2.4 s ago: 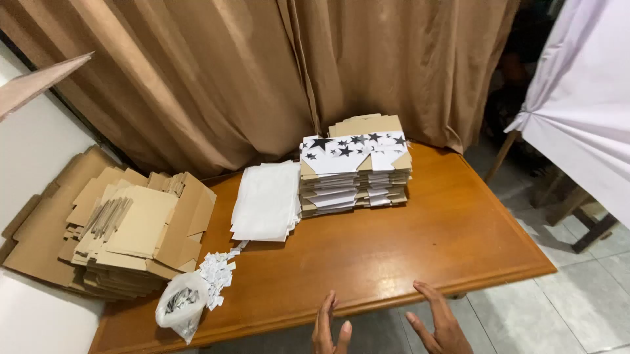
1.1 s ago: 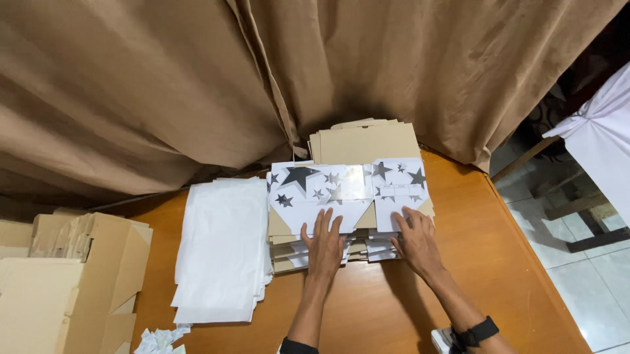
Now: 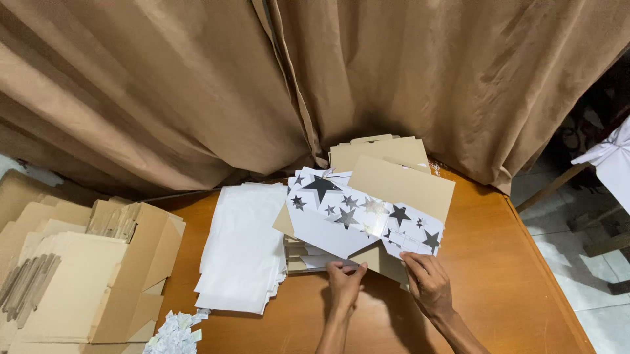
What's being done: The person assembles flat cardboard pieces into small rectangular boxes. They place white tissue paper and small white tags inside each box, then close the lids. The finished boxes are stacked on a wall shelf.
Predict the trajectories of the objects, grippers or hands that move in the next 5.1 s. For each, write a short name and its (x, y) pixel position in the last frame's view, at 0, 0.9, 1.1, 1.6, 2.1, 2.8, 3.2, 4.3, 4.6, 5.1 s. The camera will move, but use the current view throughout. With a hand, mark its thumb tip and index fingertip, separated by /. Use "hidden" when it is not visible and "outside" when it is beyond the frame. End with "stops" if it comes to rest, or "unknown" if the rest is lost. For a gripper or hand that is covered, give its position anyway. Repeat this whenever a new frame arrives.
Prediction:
star-patterned cardboard box: (369, 211) (361, 238) (364, 248) (370, 331) outside outside outside outside outside outside
left hand: (363, 262)/(343, 259) (349, 291)/(341, 272) (352, 310)/(347, 292) outside/(342, 335) outside outside outside/(274, 345) outside/(300, 332) outside/(305, 320) outside/(313, 325)
right hand: (406, 266)/(404, 253) (410, 288)/(422, 250) (400, 311)/(409, 256) (421, 342)/(397, 274) outside/(376, 314) outside/(380, 344) outside/(380, 337) outside/(359, 335) outside/(363, 328) outside/(362, 336)

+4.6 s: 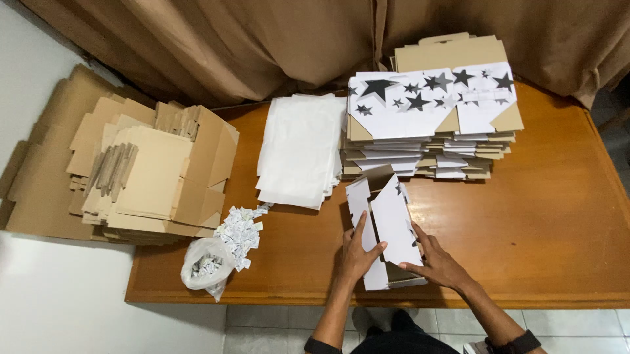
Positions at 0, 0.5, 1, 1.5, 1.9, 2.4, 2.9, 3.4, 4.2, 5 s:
star-patterned cardboard box: (384, 230) (384, 236) (383, 235) (386, 239) (387, 245) (385, 247) (386, 247) (383, 249) (386, 254) (385, 248)
left hand: (386, 246)/(362, 212) (393, 257)/(368, 218) (397, 254)/(372, 218) (396, 254)/(373, 217) (396, 262)/(374, 225) (390, 257)/(372, 223) (387, 259)/(369, 224) (388, 260)/(369, 228) (390, 256)/(365, 226) (381, 230)/(360, 214)
right hand: (400, 264)/(414, 225) (400, 273)/(412, 233) (411, 291)/(416, 281) (417, 308)/(432, 302) (413, 275)/(411, 262) (401, 274)/(413, 267) (400, 275)/(414, 270) (396, 279)/(402, 266) (410, 264)/(414, 236) (391, 210)/(373, 203)

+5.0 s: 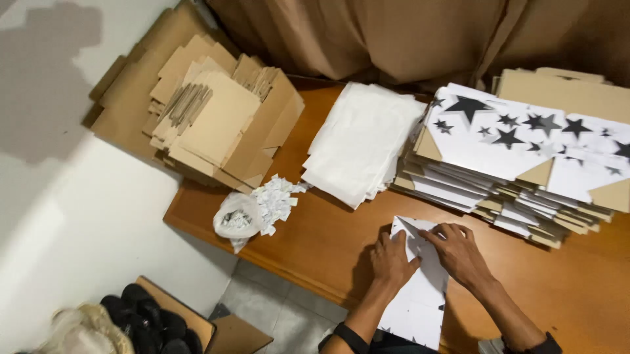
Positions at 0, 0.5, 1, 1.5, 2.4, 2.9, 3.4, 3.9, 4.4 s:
star-patterned cardboard box: (415, 280) (422, 281) (424, 283) (427, 283) (425, 283) (422, 290) (420, 295) (434, 285) (430, 272)
left hand: (418, 260)/(401, 235) (421, 260)/(405, 234) (422, 262)/(405, 236) (421, 260)/(405, 234) (428, 264)/(403, 235) (435, 247)/(404, 216) (448, 263)/(431, 228) (417, 271)/(398, 232) (378, 282)/(360, 242)
right hand: (438, 244)/(419, 229) (446, 262)/(421, 248) (442, 267)/(423, 249) (455, 266)/(427, 252) (440, 263)/(448, 244) (471, 283)/(475, 285) (461, 332)/(438, 343) (475, 333)/(477, 325) (477, 321)/(498, 308)

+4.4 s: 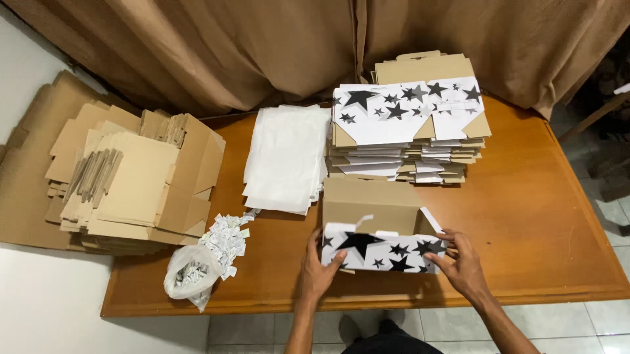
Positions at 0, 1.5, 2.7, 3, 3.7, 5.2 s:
star-patterned cardboard box: (382, 231) (385, 217) (383, 226) (384, 226) (388, 227) (388, 214)
left hand: (346, 255)/(320, 232) (365, 260)/(334, 237) (353, 258)/(339, 244) (355, 262)/(339, 248) (360, 263)/(344, 248) (273, 221)/(262, 221)
right hand: (430, 254)/(439, 237) (429, 250)/(437, 217) (425, 260)/(437, 235) (427, 262)/(440, 238) (430, 261)/(441, 239) (286, 218)/(289, 196)

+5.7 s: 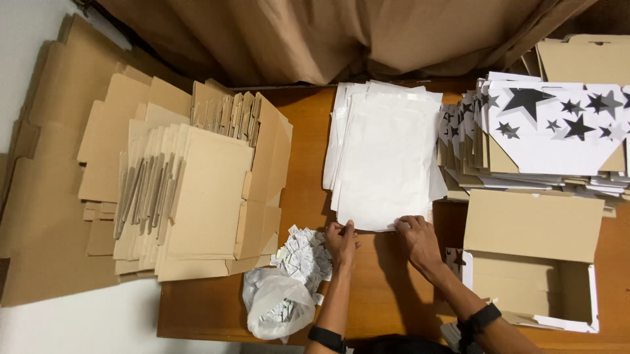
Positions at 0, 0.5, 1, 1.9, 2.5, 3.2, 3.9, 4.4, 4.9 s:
white tissue paper sheet: (387, 162) (393, 208) (491, 265) (525, 298) (556, 322) (520, 292) (490, 291) (487, 284) (492, 278)
left hand: (351, 222)/(348, 227) (347, 232)/(353, 232) (425, 265)/(415, 249) (467, 300)/(456, 292) (506, 314)/(479, 297) (487, 311)/(499, 281) (468, 305)/(477, 271) (460, 290)/(461, 260) (482, 288)/(473, 265)
right hand: (402, 232)/(397, 222) (432, 243)/(430, 236) (581, 298)/(573, 292) (591, 311)/(587, 315) (620, 335)/outside (564, 305)/(531, 278) (527, 298)/(502, 266) (525, 293)/(499, 265) (517, 288)/(496, 261)

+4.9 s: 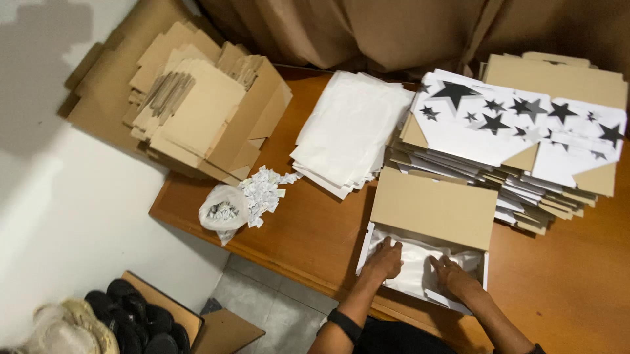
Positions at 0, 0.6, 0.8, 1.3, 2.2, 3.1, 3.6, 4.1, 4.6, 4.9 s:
star-patterned cardboard box: (429, 244) (429, 244) (429, 244) (429, 244) (429, 244) (395, 258) (410, 270) (418, 253) (423, 254) (430, 256)
white tissue paper sheet: (420, 266) (397, 272) stops
small white tag: hidden hidden hidden hidden (197, 187) hidden hidden (429, 271) stops
left hand: (398, 264)/(398, 244) (311, 263)/(307, 256) (290, 255)/(288, 253) (273, 222)/(270, 220) (275, 209)/(270, 201) (342, 234)/(340, 222) (336, 254)/(336, 247) (350, 264)/(346, 256) (371, 278)/(348, 248) (381, 301)/(360, 253)
right hand: (440, 282)/(429, 253) (330, 262)/(328, 247) (297, 257)/(296, 241) (262, 218)/(262, 207) (262, 201)/(261, 197) (393, 265)/(396, 250) (446, 310)/(458, 290) (463, 278)/(493, 236) (473, 264)/(509, 224) (473, 245)/(522, 202)

